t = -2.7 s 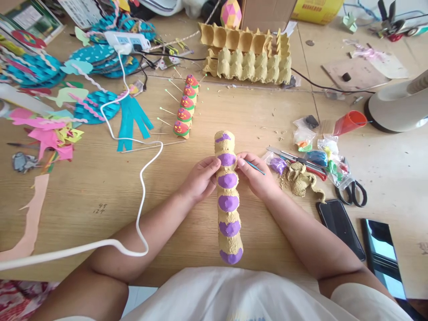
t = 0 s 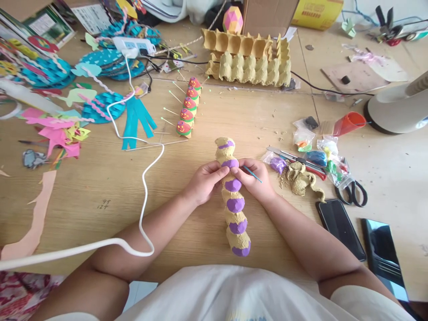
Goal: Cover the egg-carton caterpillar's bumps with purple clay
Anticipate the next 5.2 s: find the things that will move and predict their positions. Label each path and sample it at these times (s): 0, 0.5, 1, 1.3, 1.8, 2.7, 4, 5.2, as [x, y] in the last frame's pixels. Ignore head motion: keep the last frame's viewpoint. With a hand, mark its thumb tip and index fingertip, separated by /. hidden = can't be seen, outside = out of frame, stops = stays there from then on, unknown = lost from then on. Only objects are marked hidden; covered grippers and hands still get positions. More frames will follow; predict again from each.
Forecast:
left hand: [229, 167]/[226, 173] [227, 172]/[232, 170] [224, 167]/[229, 173] [225, 166]/[230, 171] [226, 163]/[230, 169] [226, 161]/[229, 166] [233, 169]/[229, 170] [228, 163]/[234, 164]
right hand: [226, 171]/[231, 172] [238, 167]/[234, 169] [238, 167]/[235, 174] [239, 165]/[235, 172] [236, 167]/[233, 173] [239, 164]/[237, 171] [238, 163]/[238, 173] [232, 168]/[232, 170]

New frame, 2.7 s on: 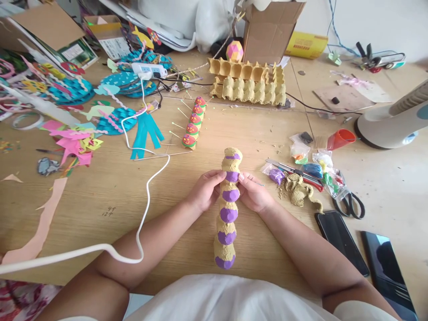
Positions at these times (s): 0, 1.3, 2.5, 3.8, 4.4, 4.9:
left hand: [228, 172]/[230, 177] [234, 179]/[230, 180] [230, 174]/[235, 175] stops

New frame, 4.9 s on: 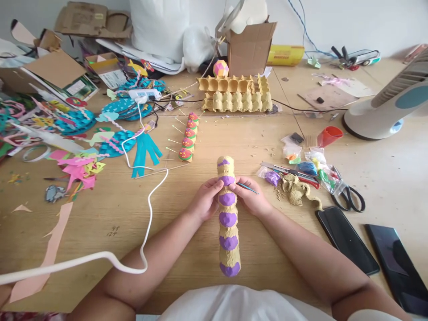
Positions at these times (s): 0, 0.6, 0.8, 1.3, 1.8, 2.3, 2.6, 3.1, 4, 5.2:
egg-carton caterpillar with purple bumps: [228, 213] [233, 214] [231, 214] [226, 214] [232, 218] [230, 214] [225, 217] [224, 216] [226, 222] [227, 221]
thin blue sculpting tool: [246, 187] [247, 188] [247, 188] [247, 188] [250, 187] [252, 183] [255, 192] [249, 184] [245, 186] [245, 187]
left hand: [225, 180]/[232, 180] [227, 183]/[230, 183] [226, 181]/[232, 181] [224, 179]/[231, 181] [229, 184]/[229, 181] [221, 177]/[226, 181] [221, 177]/[226, 182] [217, 176]/[222, 184] [225, 179]/[229, 183] [225, 179]/[228, 183]
right hand: [228, 187]/[230, 187] [230, 184]/[232, 189] [229, 186]/[230, 188] [228, 186]/[230, 187] [232, 183]/[232, 186] [242, 174]/[237, 177] [237, 185]/[242, 184] [235, 181]/[240, 184] [230, 184]/[235, 186] [232, 185]/[238, 189]

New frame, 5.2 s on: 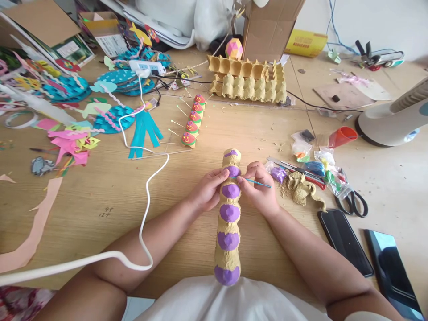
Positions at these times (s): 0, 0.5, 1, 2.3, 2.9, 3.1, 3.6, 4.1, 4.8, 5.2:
egg-carton caterpillar with purple bumps: [230, 213] [233, 203] [236, 202] [231, 205] [229, 206] [229, 206] [229, 206] [235, 202] [235, 208] [235, 201]
right hand: [238, 177]/[244, 182] [238, 178]/[243, 182] [245, 172]/[249, 176] [239, 171]/[240, 178] [238, 172]/[239, 180] [239, 172]/[239, 179] [237, 173]/[237, 180] [244, 168]/[242, 175] stops

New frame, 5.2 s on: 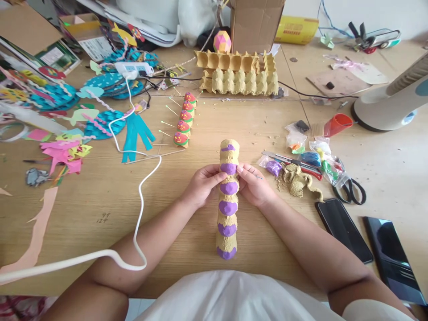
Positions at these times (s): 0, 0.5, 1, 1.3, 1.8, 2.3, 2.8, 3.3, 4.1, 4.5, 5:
egg-carton caterpillar with purple bumps: [229, 198] [227, 199] [228, 202] [228, 205] stops
thin blue sculpting tool: [251, 173] [251, 175] [246, 178] [244, 180] [269, 157] [244, 174] [245, 176] [247, 179] [248, 188] [253, 187] [250, 179]
small plastic bag of purple clay: [272, 166] [272, 166] [272, 166] [272, 166] [269, 166] [232, 175] [235, 177] [236, 178] [235, 167] [227, 165] [233, 174]
left hand: [227, 173]/[228, 169] [217, 163]/[224, 157] [219, 161]/[217, 155] [220, 168]/[211, 161] [218, 168]/[214, 161] [219, 169]/[223, 167] [224, 176]/[226, 177] [226, 177]/[227, 179] [229, 178]/[227, 182] [219, 172]/[218, 173] [218, 171]/[215, 174]
right hand: [237, 166]/[236, 174] [236, 167]/[236, 176] [230, 167]/[232, 175] [233, 170]/[234, 178] [259, 166]/[272, 162] [223, 185]/[229, 162] [227, 188]/[228, 162] [228, 189]/[228, 166] [234, 180]/[237, 187] [234, 182]/[237, 179] [230, 185]/[229, 164]

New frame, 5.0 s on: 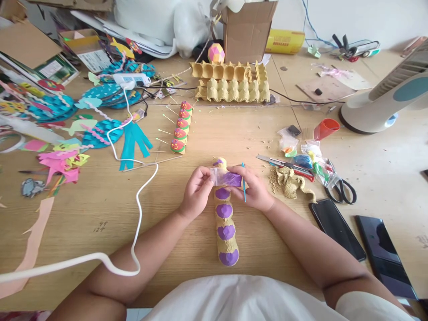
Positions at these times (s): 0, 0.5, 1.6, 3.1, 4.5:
thin blue sculpting tool: [244, 183] [249, 187] [253, 180] [250, 179] [250, 182]
left hand: [214, 176]/[211, 178] [217, 178]/[217, 182] [220, 180]/[220, 184] [225, 184]/[221, 177] [224, 185]/[224, 184]
right hand: [225, 190]/[224, 169] [231, 185]/[231, 178] [233, 178]/[230, 179] [229, 182]/[230, 181] [228, 187]/[232, 184]

